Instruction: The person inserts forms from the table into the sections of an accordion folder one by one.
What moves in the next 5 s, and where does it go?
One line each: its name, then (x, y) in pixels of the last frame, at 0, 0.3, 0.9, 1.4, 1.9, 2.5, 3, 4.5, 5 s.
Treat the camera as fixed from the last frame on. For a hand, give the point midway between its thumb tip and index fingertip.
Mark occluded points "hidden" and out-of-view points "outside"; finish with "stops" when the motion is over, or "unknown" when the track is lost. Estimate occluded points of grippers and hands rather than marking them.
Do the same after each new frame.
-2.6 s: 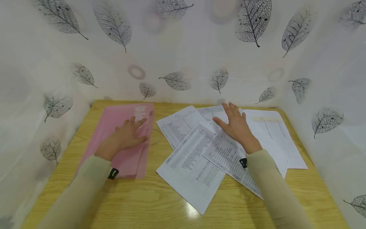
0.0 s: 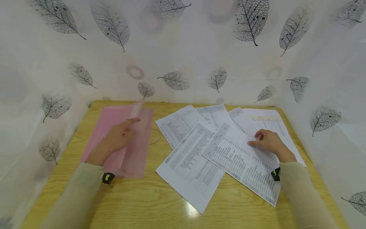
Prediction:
white printed form: (245, 160) (245, 160) (245, 160) (245, 159) (244, 159) (241, 150) (235, 144) (223, 140) (215, 131)
left hand: (135, 124) (130, 120) (128, 121) (124, 120) (114, 114) (119, 116) stops
right hand: (253, 141) (253, 142) (253, 143) (253, 142) (253, 142) (254, 137) (252, 133) (242, 133) (234, 128)

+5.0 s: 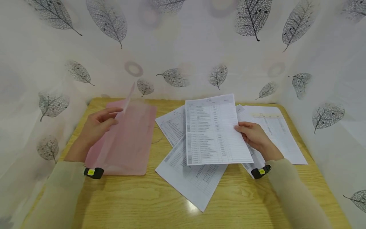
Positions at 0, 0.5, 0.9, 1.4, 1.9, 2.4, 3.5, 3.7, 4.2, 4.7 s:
white printed form: (215, 130) (199, 128) (185, 125) (173, 122) (167, 118) (159, 120) (145, 128) (143, 128) (144, 129) (139, 129)
right hand: (235, 126) (220, 122) (208, 119) (198, 117) (192, 113) (183, 113) (166, 117) (164, 117) (166, 114) (160, 118)

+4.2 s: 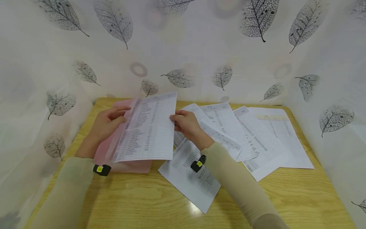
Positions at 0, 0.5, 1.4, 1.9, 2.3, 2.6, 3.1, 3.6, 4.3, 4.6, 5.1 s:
white printed form: (148, 128) (143, 129) (142, 128) (140, 128) (140, 127) (140, 127) (139, 128) (137, 128) (133, 128) stops
right hand: (169, 114) (164, 118) (163, 118) (162, 120) (162, 119) (162, 118) (159, 120) (154, 120) (146, 121) stops

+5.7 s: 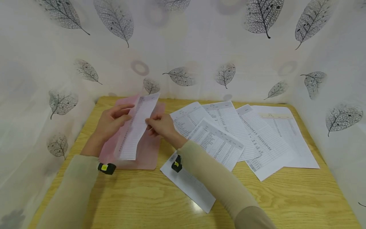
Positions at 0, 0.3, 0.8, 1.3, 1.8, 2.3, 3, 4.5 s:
right hand: (146, 122) (144, 122) (143, 123) (143, 124) (143, 122) (144, 124) (141, 123) (190, 123)

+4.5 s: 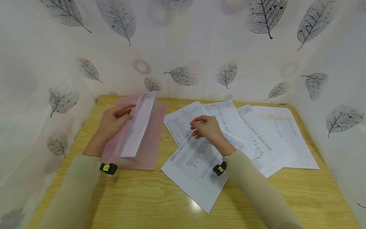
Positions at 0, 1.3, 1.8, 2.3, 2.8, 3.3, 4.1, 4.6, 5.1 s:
white printed form: (202, 162) (202, 162) (202, 162) (203, 161) (207, 159) (210, 158) (209, 152) (204, 141) (191, 127)
right hand: (191, 122) (248, 146) (246, 150) (242, 150) (243, 143) (241, 144) (236, 142) (234, 131) (221, 117)

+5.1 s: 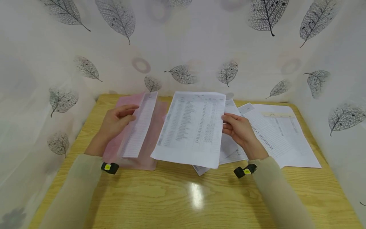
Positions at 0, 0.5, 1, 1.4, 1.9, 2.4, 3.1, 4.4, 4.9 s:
white printed form: (192, 126) (179, 119) (170, 118) (166, 118) (160, 121) (156, 122) (150, 122) (141, 125) (137, 127)
right hand: (222, 115) (210, 108) (200, 106) (194, 104) (188, 106) (181, 105) (173, 104) (155, 110) (152, 111)

